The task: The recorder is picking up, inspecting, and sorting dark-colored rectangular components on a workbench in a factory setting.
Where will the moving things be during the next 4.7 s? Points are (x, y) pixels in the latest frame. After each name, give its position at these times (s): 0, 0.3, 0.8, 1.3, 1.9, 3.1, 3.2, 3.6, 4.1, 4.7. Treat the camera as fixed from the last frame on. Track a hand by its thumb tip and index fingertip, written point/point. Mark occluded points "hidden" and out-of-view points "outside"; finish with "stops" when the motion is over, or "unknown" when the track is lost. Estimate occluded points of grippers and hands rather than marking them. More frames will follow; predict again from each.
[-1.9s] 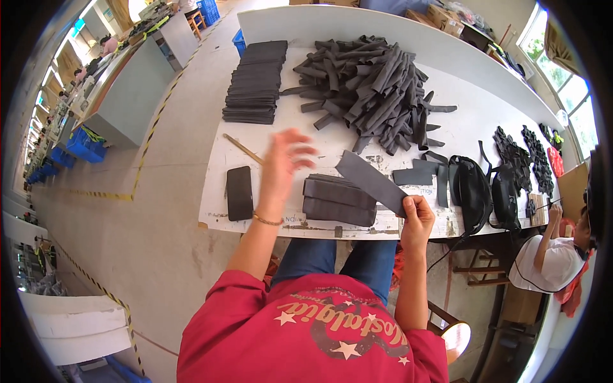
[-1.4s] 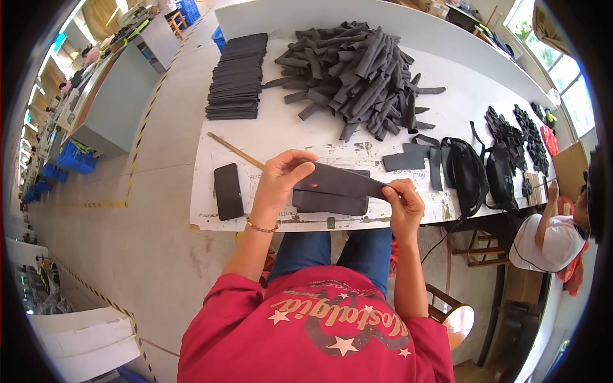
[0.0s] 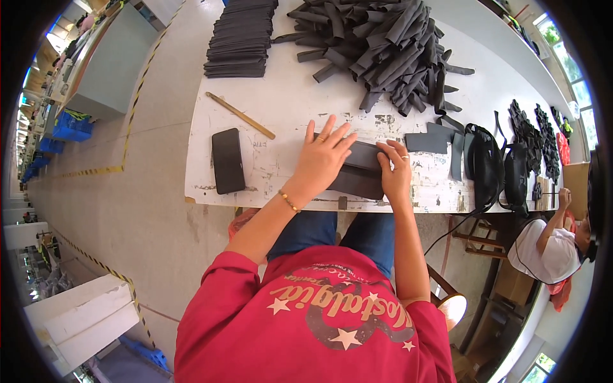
dark gray fabric sleeve: hidden hidden hidden hidden (372, 76) (371, 111) (362, 108) (345, 108) (348, 111) (352, 114)
black rectangular insert: (425, 143) (425, 143) (425, 143) (420, 146) (442, 163) (408, 151) (414, 151) (414, 167) stops
left hand: (348, 152)/(355, 136) (348, 154)/(354, 136) (348, 154)/(356, 132) (388, 61)/(385, 58) (380, 78)/(371, 83) (372, 104)/(378, 106) (369, 103)/(371, 103) (352, 99)/(351, 100) unknown
right hand: (382, 154)/(384, 143) (380, 155)/(377, 145) (416, 157)/(422, 143) (415, 163)/(415, 154) (420, 160)/(433, 144) (397, 146)/(395, 139) (407, 151)/(412, 137) (398, 177)/(417, 148) (396, 178)/(419, 173) (396, 173)/(408, 157)

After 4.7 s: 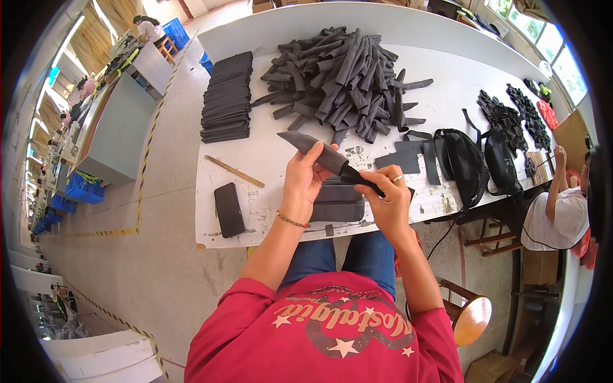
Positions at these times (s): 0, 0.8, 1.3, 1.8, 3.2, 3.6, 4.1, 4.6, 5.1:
dark gray fabric sleeve: (314, 151) (297, 143) (292, 154) (300, 161) (299, 163) (315, 181) (320, 197) (320, 192) (335, 193)
black rectangular insert: (369, 182) (349, 178) (344, 180) (355, 181) hidden hidden hidden hidden hidden
left hand: (318, 143)/(321, 144) (333, 148)/(345, 148) (325, 155)/(342, 157) (301, 140)/(319, 136) (299, 151)/(321, 142) (281, 160)/(292, 159) (296, 189)/(290, 189) (292, 188)/(283, 182) (334, 105)/(332, 104)
right hand: (359, 190)/(364, 173) (347, 187)/(359, 170) (347, 191)/(351, 182) (360, 195)/(363, 188) (356, 181)/(359, 180) (350, 177)/(355, 179) (350, 190)/(356, 187) (351, 189)/(357, 183) (400, 185)/(398, 175)

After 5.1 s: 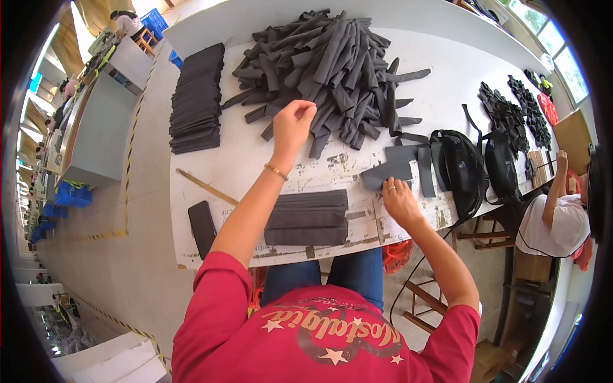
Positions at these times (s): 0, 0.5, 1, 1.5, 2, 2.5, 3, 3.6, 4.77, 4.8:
dark gray fabric sleeve: hidden hidden (308, 135) (297, 168) (299, 185) (272, 182) (255, 183) (272, 198) (277, 207) (276, 210)
black rectangular insert: (386, 173) (385, 181) (369, 200) (355, 206) (380, 219) (331, 211) (323, 212) (333, 220) hidden hidden
left hand: (314, 108)/(311, 106) (321, 56)/(317, 56) (309, 134)/(308, 130) (302, 156)/(314, 156) (315, 174)/(326, 170) (322, 183)/(336, 178) (297, 178)/(315, 176) (286, 174)/(306, 167) (282, 182)/(305, 167) (285, 188)/(309, 172)
right hand: (390, 194)/(388, 183) (386, 197)/(396, 188) (357, 210)/(372, 189) (354, 211)/(357, 200) (353, 208)/(355, 197) (328, 211)/(336, 201) (335, 225)/(342, 214) (332, 225)/(335, 219) (339, 212)/(345, 212) (343, 214)/(348, 214)

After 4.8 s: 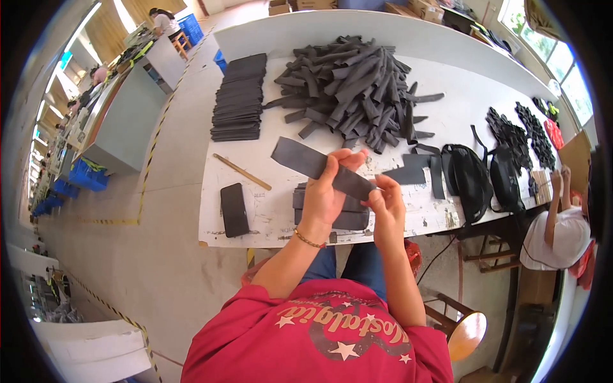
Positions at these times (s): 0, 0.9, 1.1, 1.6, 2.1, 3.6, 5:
dark gray fabric sleeve: (323, 169) (331, 220) stops
dark gray fabric sleeve: hidden hidden hidden hidden (346, 102) (333, 152) (307, 158)
black rectangular insert: (404, 176) (404, 176) (404, 176) (401, 183) (410, 179) (395, 193) (349, 195)
left hand: (329, 158)/(347, 150) (305, 209)/(297, 207) (296, 180)/(289, 179) (352, 85)/(350, 81) (346, 105)/(340, 103) (343, 156)/(344, 153) (343, 169)/(354, 168)
right hand: (371, 187)/(374, 189) (361, 213)/(368, 213) (395, 200)/(398, 198) (402, 195)/(400, 183) (411, 177)/(421, 161) (375, 190)/(378, 175) (345, 203)/(351, 195)

